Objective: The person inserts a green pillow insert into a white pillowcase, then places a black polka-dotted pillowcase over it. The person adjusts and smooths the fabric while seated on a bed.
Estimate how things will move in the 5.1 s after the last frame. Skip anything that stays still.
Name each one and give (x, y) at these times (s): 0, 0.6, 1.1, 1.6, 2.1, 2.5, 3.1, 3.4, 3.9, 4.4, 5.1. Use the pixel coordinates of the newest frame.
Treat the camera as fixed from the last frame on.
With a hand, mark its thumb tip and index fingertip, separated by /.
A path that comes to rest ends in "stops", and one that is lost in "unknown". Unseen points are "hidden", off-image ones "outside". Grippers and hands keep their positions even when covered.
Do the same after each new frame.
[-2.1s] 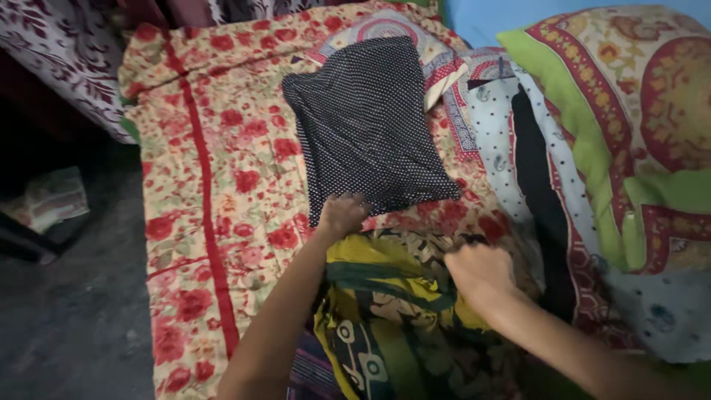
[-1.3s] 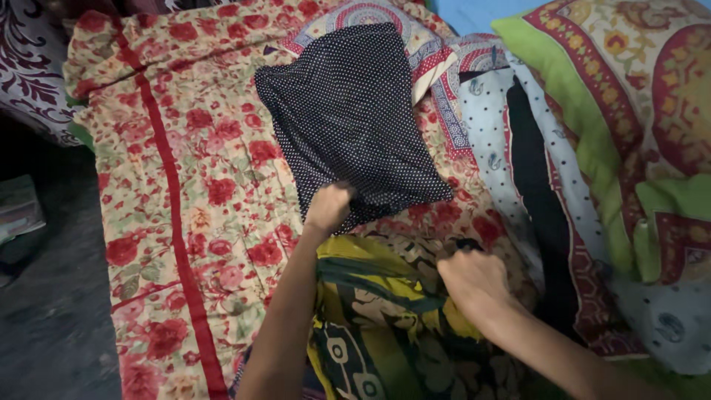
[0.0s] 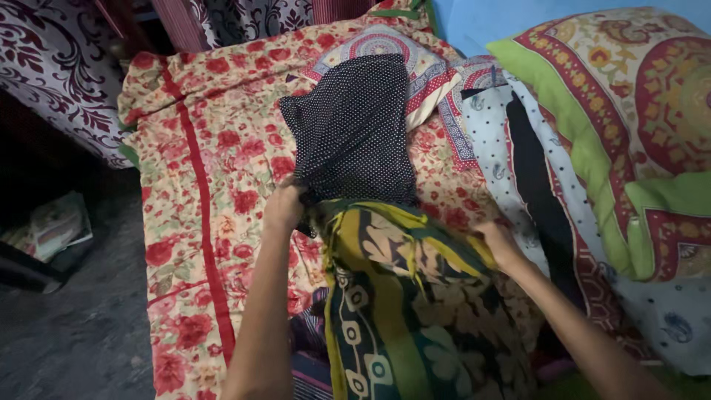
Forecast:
black polka-dotted pillowcase: (353, 136) (365, 130) (373, 134) (375, 133) (404, 179) (387, 176) (380, 189) (385, 187) (373, 141) (373, 141) (387, 198)
green and yellow floral pillow insert: (422, 306) (429, 321) (426, 320) (423, 314) (422, 319) (430, 316) (421, 325) (424, 321) (434, 287) (417, 303) (418, 321)
left hand: (296, 200)/(304, 188) (361, 207)/(385, 182) (396, 221)/(422, 197) (402, 223)/(438, 200) (415, 251)/(434, 250) (300, 241)/(306, 227) (317, 261)/(314, 250) (318, 241)/(316, 225) (330, 198)/(329, 186) (390, 167)/(384, 139) (457, 265)/(469, 250)
right hand: (480, 228)/(477, 241) (462, 241)/(457, 237) (440, 200)/(444, 203) (435, 196)/(438, 195) (510, 244)/(519, 220) (497, 217)/(490, 216) (446, 233)/(458, 214) (446, 228)/(453, 231) (398, 171)/(419, 155) (388, 210)/(401, 194) (425, 244)/(430, 239)

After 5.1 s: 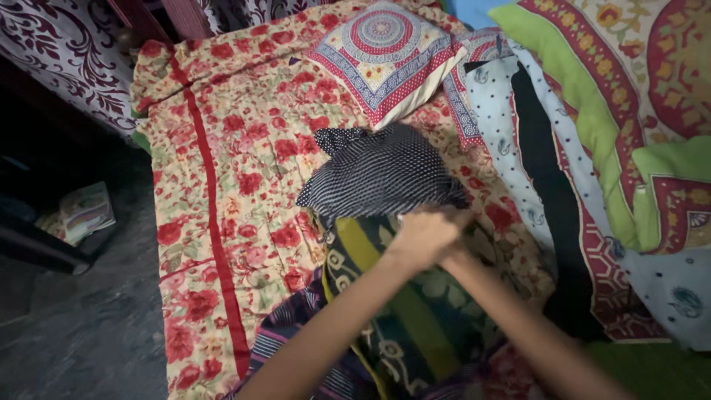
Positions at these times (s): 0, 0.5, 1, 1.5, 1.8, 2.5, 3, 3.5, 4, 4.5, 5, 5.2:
black polka-dotted pillowcase: (380, 172) (381, 170) (380, 170) (383, 160) (386, 152) (381, 171) (382, 171) (380, 173) (383, 171) (397, 181) (389, 198) (393, 194)
green and yellow floral pillow insert: (417, 294) (417, 283) (424, 280) (430, 267) (417, 267) (421, 271) (421, 271) (421, 271) (421, 271) (421, 271) (422, 292) (431, 287)
left hand: (449, 235)/(461, 219) (307, 209)/(304, 197) (312, 200)/(312, 183) (291, 180)/(300, 188) (315, 180)/(314, 197) (306, 244)/(302, 242) (304, 235)/(303, 233) (300, 224)/(306, 227) (302, 221)/(310, 217) (329, 214)/(334, 225) (344, 325)/(329, 271) (354, 300)/(340, 269)
right hand: (421, 218)/(427, 213) (379, 243)/(380, 238) (320, 285)/(334, 268) (341, 222)/(344, 199) (363, 186)/(382, 187) (455, 207)/(443, 193) (467, 194)/(476, 183) (489, 177)/(484, 174) (472, 185)/(470, 180) (498, 210)/(492, 208) (509, 269)/(501, 239) (511, 271)/(498, 245)

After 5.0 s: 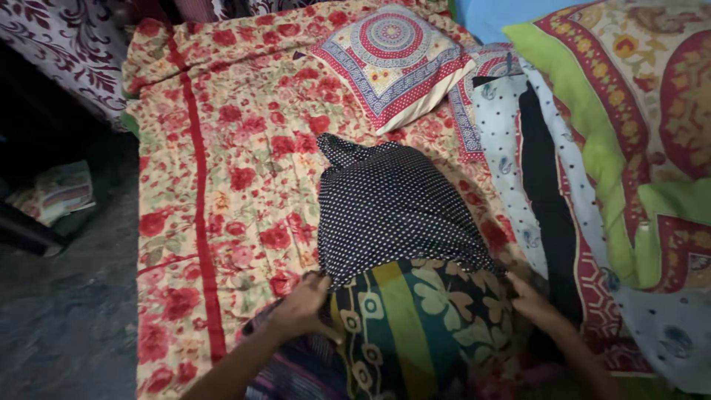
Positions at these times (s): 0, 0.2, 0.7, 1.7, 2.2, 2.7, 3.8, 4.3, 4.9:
black polka-dotted pillowcase: (394, 211) (399, 208) (405, 199) (406, 186) (413, 152) (419, 223) (394, 179) (405, 199) (411, 177)
green and yellow floral pillow insert: (420, 311) (430, 307) (447, 126) (441, 130) (463, 26) (355, 131) (410, 216) (435, 277) (407, 367)
left hand: (339, 339)/(327, 281) (351, 313)/(339, 279) (301, 102)/(307, 114) (259, 75)/(241, 60) outside outside (250, 89)/(235, 98) (244, 102)/(246, 111) (401, 128)/(391, 162)
right hand: (507, 294)/(501, 264) (511, 298)/(498, 270) (553, 89)/(548, 87) (581, 78)/(589, 60) outside outside (536, 83)/(536, 65) (538, 99)/(547, 88) (507, 73)/(506, 65)

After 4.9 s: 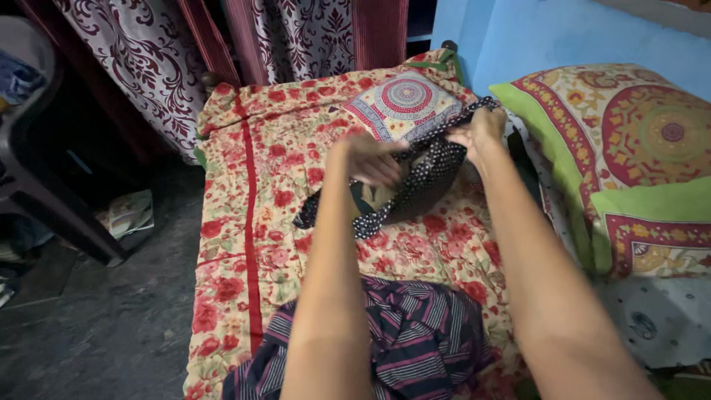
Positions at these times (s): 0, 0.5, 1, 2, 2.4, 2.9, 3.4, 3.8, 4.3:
black polka-dotted pillowcase: (411, 191) (415, 181) (417, 179) (411, 186) (411, 184) (420, 187) (408, 187) (402, 186) (387, 162)
left hand: (401, 144)/(394, 170) (404, 119)/(389, 129) (399, 114)/(413, 122) (444, 171)/(427, 169) (425, 148)/(404, 156) (417, 130)/(402, 135) (410, 86)/(395, 100) (403, 70)/(390, 84) (388, 46)/(390, 59)
right hand: (479, 114)/(480, 110) (478, 110)/(473, 107) (477, 111)/(470, 104) (488, 112)/(483, 106) (493, 117)/(491, 113) (490, 129)/(493, 120) (430, 134)/(439, 133) (416, 127)/(413, 133) (405, 37)/(398, 48)

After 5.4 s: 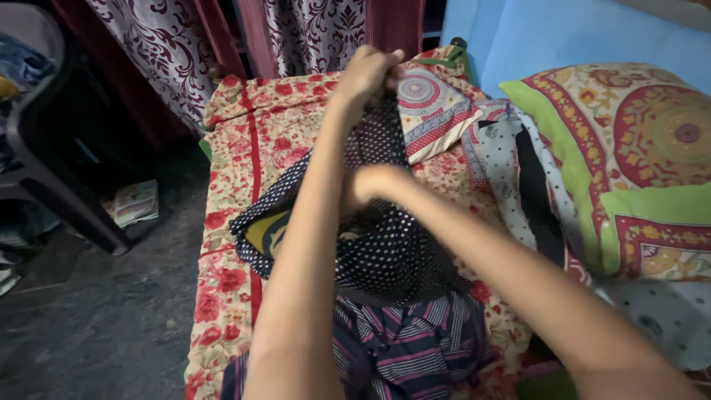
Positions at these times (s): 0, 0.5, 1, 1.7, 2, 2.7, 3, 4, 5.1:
black polka-dotted pillowcase: (378, 239) (372, 247) (381, 235) (400, 204) (403, 204) (403, 210) (397, 209) (400, 200) (403, 195)
green and yellow floral pillow insert: (287, 231) (275, 235) (274, 230) (334, 137) stops
left hand: (400, 52)/(399, 78) (398, 51)/(402, 78) (387, 49)/(393, 75) (402, 118)/(399, 122) (405, 118)/(410, 126) (407, 121)/(409, 129) (393, 121)/(402, 122) (390, 111)/(394, 112) (387, 102)/(387, 115)
right hand: (341, 226)/(331, 211) (330, 251)/(323, 236) (338, 224)/(333, 214) (435, 124)/(435, 123) (449, 138)/(438, 135) (435, 107)/(431, 102) (382, 102)/(381, 98) (406, 92)/(408, 94) (406, 88)/(405, 111)

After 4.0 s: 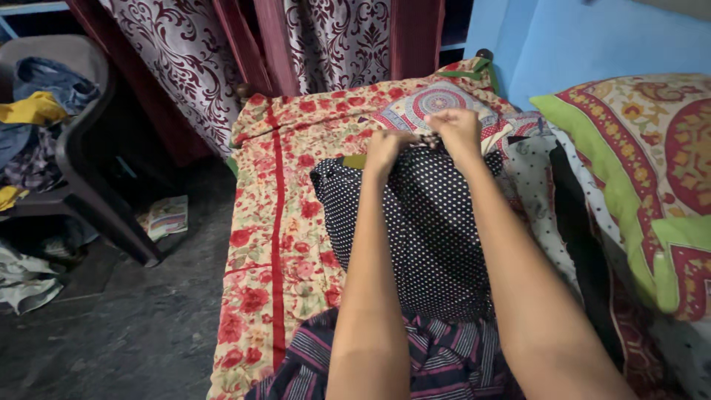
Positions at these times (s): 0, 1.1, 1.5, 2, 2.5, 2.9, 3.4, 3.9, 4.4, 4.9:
left hand: (410, 137)/(414, 137) (408, 127)/(408, 141) (416, 127)/(412, 141) (431, 144)/(418, 144) (424, 134)/(414, 144) (402, 118)/(395, 139) (412, 130)/(400, 145) (419, 126)/(404, 136) (406, 102)/(400, 103) (407, 105)/(411, 112)
right hand: (428, 117)/(430, 119) (427, 116)/(426, 137) (425, 116)/(430, 142) (429, 116)/(429, 133) (430, 140)/(430, 141) (458, 129)/(457, 136) (466, 126)/(467, 131) (440, 84)/(447, 103) (418, 101)/(415, 106) (427, 92)/(418, 100)

